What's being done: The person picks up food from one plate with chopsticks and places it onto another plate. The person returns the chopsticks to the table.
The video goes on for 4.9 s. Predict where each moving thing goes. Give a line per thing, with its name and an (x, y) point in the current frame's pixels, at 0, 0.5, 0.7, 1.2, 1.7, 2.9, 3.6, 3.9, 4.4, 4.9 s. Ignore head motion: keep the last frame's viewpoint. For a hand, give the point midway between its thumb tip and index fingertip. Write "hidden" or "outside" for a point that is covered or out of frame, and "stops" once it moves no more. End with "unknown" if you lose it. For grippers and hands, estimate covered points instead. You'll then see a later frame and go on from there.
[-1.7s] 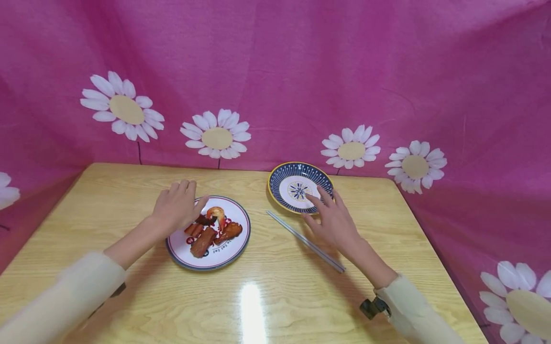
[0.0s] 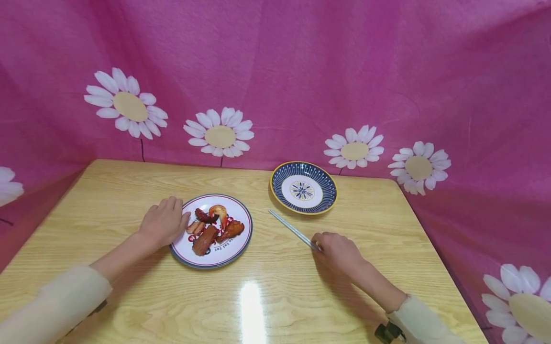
pale blue chopsticks: (307, 241) (308, 241) (308, 241) (308, 239) (308, 238) (298, 225) (294, 226) (291, 228) (295, 223) (283, 223)
right hand: (316, 244) (318, 246) (320, 247) (322, 246) (320, 245) (301, 236) (298, 228) (288, 234) (296, 218) (287, 216)

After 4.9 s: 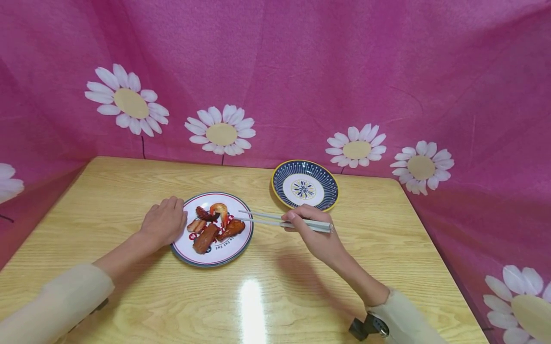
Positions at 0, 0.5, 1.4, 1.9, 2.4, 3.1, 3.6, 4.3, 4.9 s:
pale blue chopsticks: (285, 222) (274, 216) (264, 211) (256, 211) (256, 209) (268, 205) (282, 200) (302, 199) (313, 199)
orange shrimp: (222, 209) (222, 209) (222, 209) (221, 207) (219, 207) (225, 201) (240, 194) (261, 189) (273, 189)
right hand: (288, 215) (278, 207) (269, 203) (261, 202) (263, 200) (276, 196) (291, 192) (310, 190) (320, 191)

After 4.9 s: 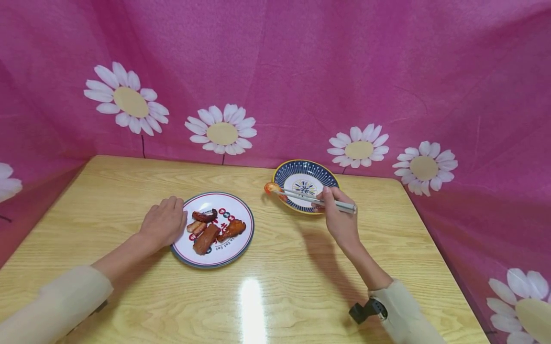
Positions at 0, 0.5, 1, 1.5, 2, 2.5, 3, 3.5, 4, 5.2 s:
pale blue chopsticks: (314, 200) (322, 200) (326, 200) (329, 200) (329, 200) (332, 200) (317, 202) (294, 215) (283, 220) (282, 223)
orange shrimp: (275, 189) (284, 189) (289, 191) (292, 192) stops
right hand: (322, 192) (330, 191) (333, 192) (334, 193) (334, 193) (335, 191) (321, 194) (302, 205) (291, 210) (294, 209)

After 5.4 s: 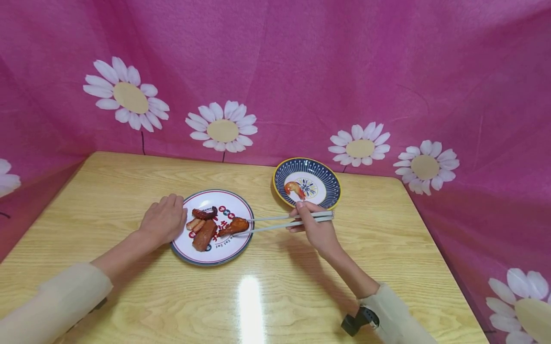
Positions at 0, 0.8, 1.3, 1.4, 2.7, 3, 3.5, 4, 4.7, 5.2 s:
pale blue chopsticks: (285, 221) (294, 214) (304, 209) (305, 208) (333, 204) (337, 203) (345, 206) (352, 207) (357, 207) (358, 208)
chicken drumstick: (236, 226) (244, 214) (254, 206) (256, 205) (285, 191) (290, 190) (300, 191) (308, 191) (314, 190) (317, 192)
right hand: (296, 207) (309, 200) (319, 196) (320, 196) (345, 194) (350, 193) (357, 195) (362, 197) (367, 197) (370, 197)

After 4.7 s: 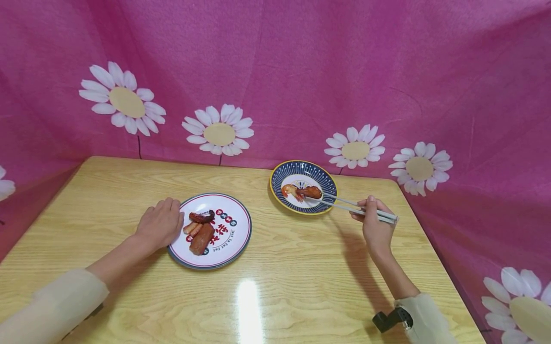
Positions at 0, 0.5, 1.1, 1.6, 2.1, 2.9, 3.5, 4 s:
pale blue chopsticks: (354, 208) (355, 209) (354, 209) (354, 209) (357, 209) (356, 211) (350, 209) (330, 213)
right hand: (363, 198) (366, 198) (364, 199) (364, 199) (364, 199) (363, 199) (356, 198) (338, 201)

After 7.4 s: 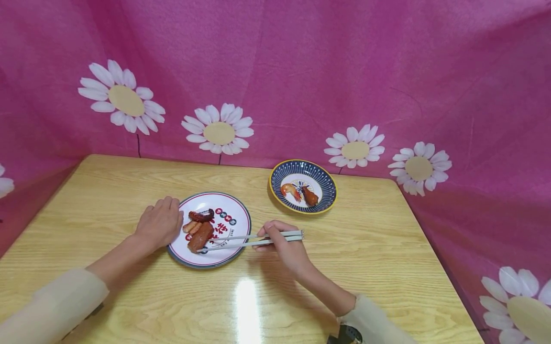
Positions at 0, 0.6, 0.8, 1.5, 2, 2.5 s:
pale blue chopsticks: (253, 241) (248, 237) (245, 235) (247, 230) (256, 228) (267, 224)
brown chicken wing: (200, 238) (198, 235) (199, 232) (205, 226) (211, 227) (219, 224)
right hand: (267, 227) (264, 225) (261, 223) (263, 218) (272, 217) (284, 212)

